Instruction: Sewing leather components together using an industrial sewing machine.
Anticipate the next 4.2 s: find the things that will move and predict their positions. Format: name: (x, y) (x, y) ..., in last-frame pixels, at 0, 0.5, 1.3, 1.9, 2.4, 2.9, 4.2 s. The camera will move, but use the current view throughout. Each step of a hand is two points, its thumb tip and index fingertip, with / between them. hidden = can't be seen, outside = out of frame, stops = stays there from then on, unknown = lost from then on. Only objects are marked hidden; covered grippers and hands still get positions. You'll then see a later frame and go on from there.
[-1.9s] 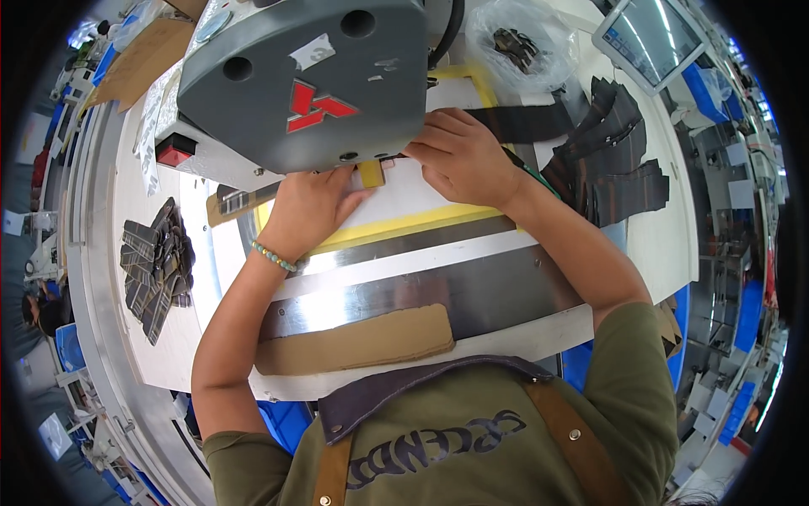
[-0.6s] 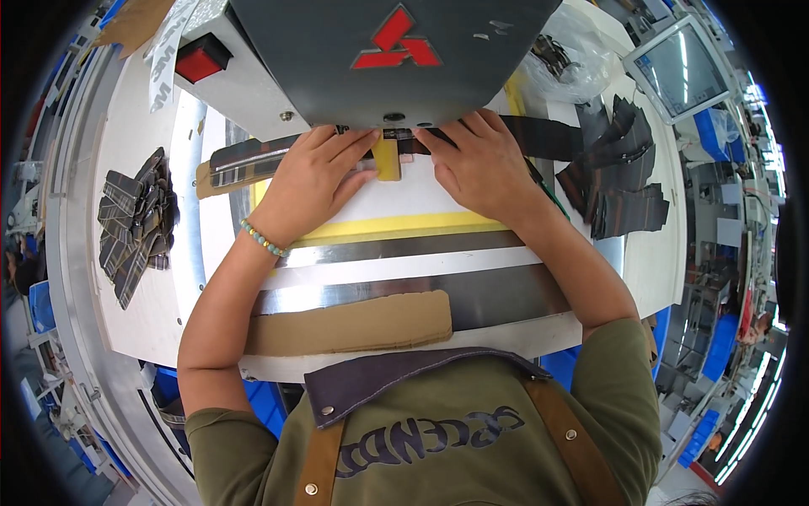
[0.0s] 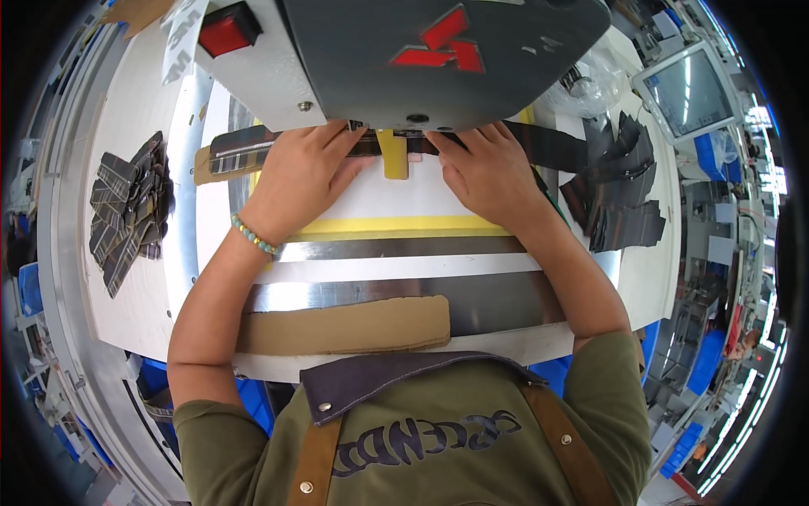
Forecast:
stack of tan fabric strips: (345, 328) (345, 328) (334, 330) (335, 289) stops
left hand: (356, 165)/(356, 132) (427, 302)/(453, 286) (371, 334)/(362, 294) (378, 264)/(359, 226) (371, 201)/(372, 154) (371, 197)/(371, 151) (377, 233)/(403, 184)

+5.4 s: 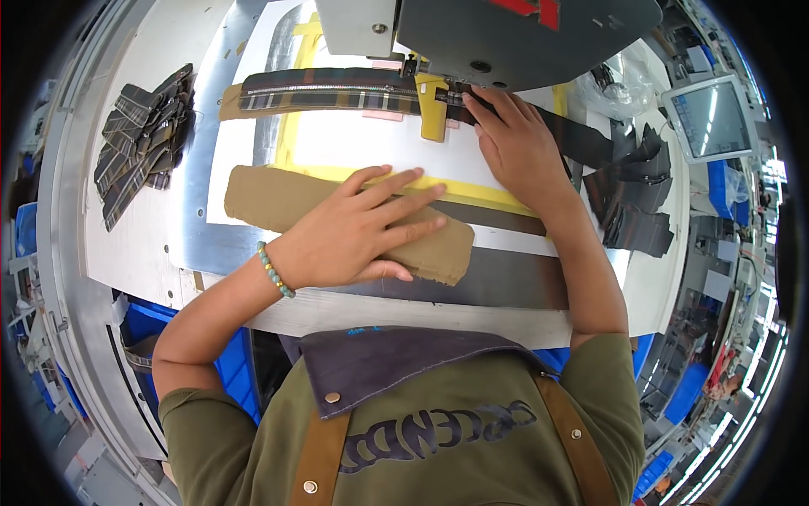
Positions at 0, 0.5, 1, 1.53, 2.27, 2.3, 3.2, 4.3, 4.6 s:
dark plaid zipper strip: (454, 104) (442, 120) (445, 115) (445, 115) (442, 201) (444, 200) (419, 200) (293, 113) (71, 135)
stack of tan fabric strips: (348, 221) (348, 248) stops
green thread snips: hidden hidden hidden (578, 185) (578, 185) (575, 185) (499, 169) (569, 149) (569, 149)
left hand: (410, 283)/(438, 219) (384, 136)/(388, 91) (351, 135)/(386, 101) (344, 127)/(374, 102) (390, 206)/(432, 182) (389, 203)/(432, 180) (379, 196)/(417, 167) (251, 113)/(267, 64) unknown
right hand: (481, 130)/(472, 102) (474, 141)/(460, 113) (472, 135)/(459, 107) (478, 129)/(468, 111) (504, 217)/(518, 205) (528, 199)/(542, 190) (449, 178)/(439, 157) (629, 91)/(649, 90) (650, 131)/(673, 147)

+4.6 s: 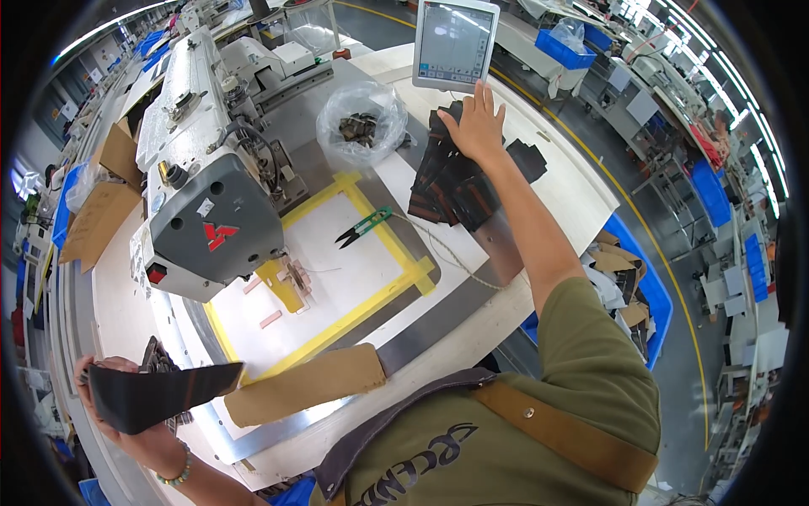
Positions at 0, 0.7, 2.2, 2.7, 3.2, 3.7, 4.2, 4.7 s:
dark plaid zipper strip: (120, 396) (191, 444) (204, 356) (197, 339) (196, 345) (194, 343) stops
left hand: (109, 383)/(90, 350) (148, 497)/(101, 427) (281, 347)/(261, 330) (265, 299)/(258, 295) (258, 299)/(254, 301) (257, 296)/(253, 297) (254, 314)/(243, 299) (241, 310)/(236, 306)
right hand: (438, 113)/(468, 97) (271, 265)/(260, 245) (312, 340)/(320, 340) (326, 285)/(301, 258) (328, 235)/(323, 229) (332, 278)/(312, 273) (334, 296)/(307, 285) (331, 297)/(309, 288)

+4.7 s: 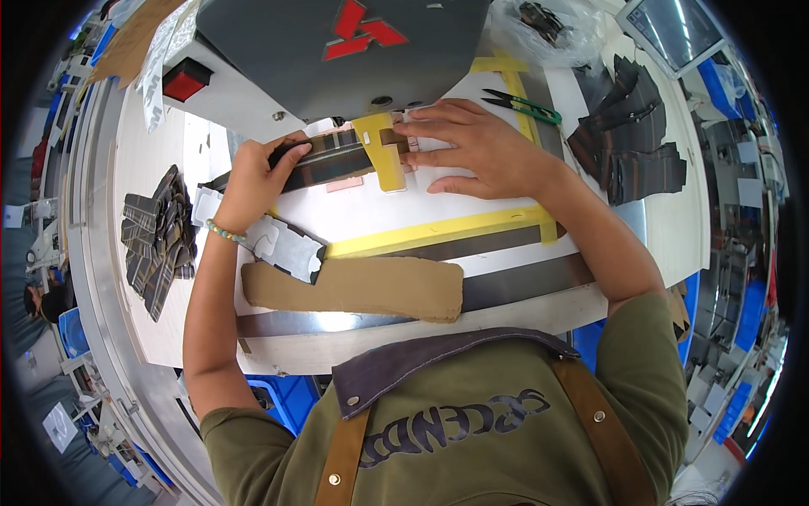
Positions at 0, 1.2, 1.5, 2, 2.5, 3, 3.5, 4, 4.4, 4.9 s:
dark plaid zipper strip: (215, 187) (233, 179) stops
left hand: (298, 157)/(294, 150) (346, 185)/(346, 151) (348, 196)/(341, 148) (346, 199)/(342, 150) (344, 206)/(344, 153) (346, 209)/(349, 154) (348, 211)/(350, 155) (350, 209)/(349, 154) (354, 205)/(351, 153) (358, 199)/(355, 151)
right hand: (433, 188)/(409, 164) (435, 184)/(415, 158) (436, 184)/(416, 159) (439, 184)/(419, 160) (445, 171)/(427, 146) (439, 185)/(417, 162) (439, 186)/(421, 159) (450, 148)/(431, 128) (434, 181)/(412, 143) (553, 29)/(556, 22)

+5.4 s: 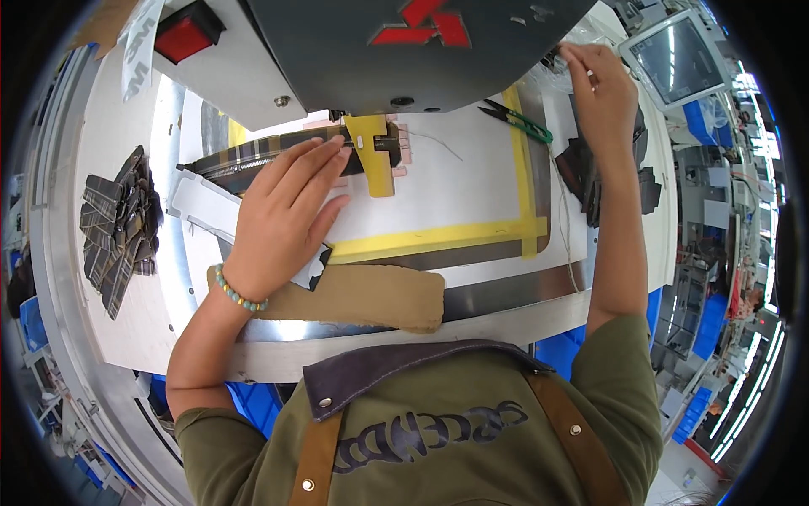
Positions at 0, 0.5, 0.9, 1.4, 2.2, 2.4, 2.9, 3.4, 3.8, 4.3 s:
small dark fabric tab: (556, 54) (384, 224) (386, 143) (384, 138) (407, 189) (381, 252) (386, 143) (384, 139) (386, 143) (387, 219)
left hand: (338, 200)/(345, 149) (375, 231)/(375, 226) (320, 190)/(317, 187) (321, 194)/(321, 190) (319, 216)/(349, 175) (365, 269)/(402, 202) (310, 187)/(327, 164) (319, 189)/(331, 169) (319, 184)/(336, 163) (373, 210)/(394, 211)
right hand: (569, 58)/(563, 45) (401, 242)/(388, 234) (417, 191)/(403, 158) (415, 193)/(404, 161) (434, 216)/(415, 195) (417, 268)/(400, 251) (421, 171)/(406, 153) (423, 172)/(408, 159) (432, 170)/(415, 158) (417, 245)/(403, 237)

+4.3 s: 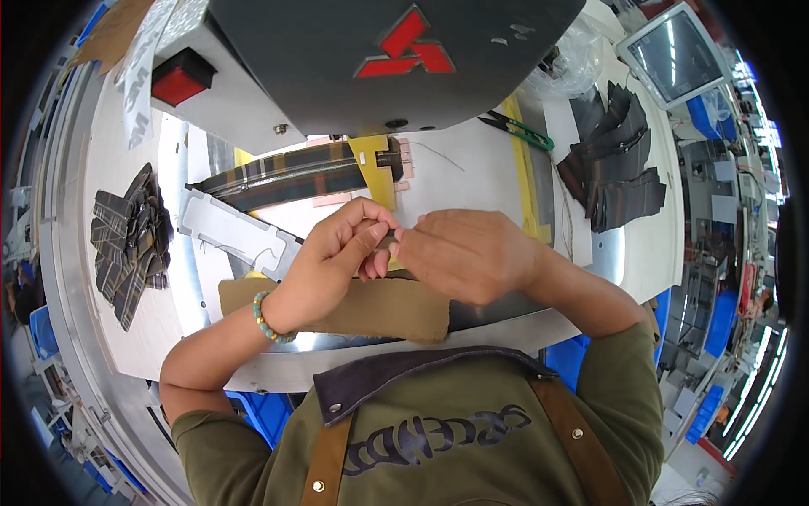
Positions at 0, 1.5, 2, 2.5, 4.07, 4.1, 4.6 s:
dark plaid zipper strip: (205, 188) (207, 188) (207, 189) (210, 166) (205, 188) (215, 187) (255, 232)
small dark fabric tab: (391, 234) (385, 157) (387, 157) (392, 137) (385, 151) stops
left hand: (377, 226)/(398, 225) (368, 213)/(375, 167) (366, 214)/(381, 163) (373, 186)/(385, 137) (261, 237)/(266, 216) (259, 230)/(264, 213) (415, 289)/(428, 270)
right hand: (421, 258)/(406, 252) (422, 191)/(402, 166) (432, 155)/(417, 122) (429, 130)/(422, 110) (523, 160)/(511, 138) (523, 159)/(511, 136) (410, 221)/(397, 235)

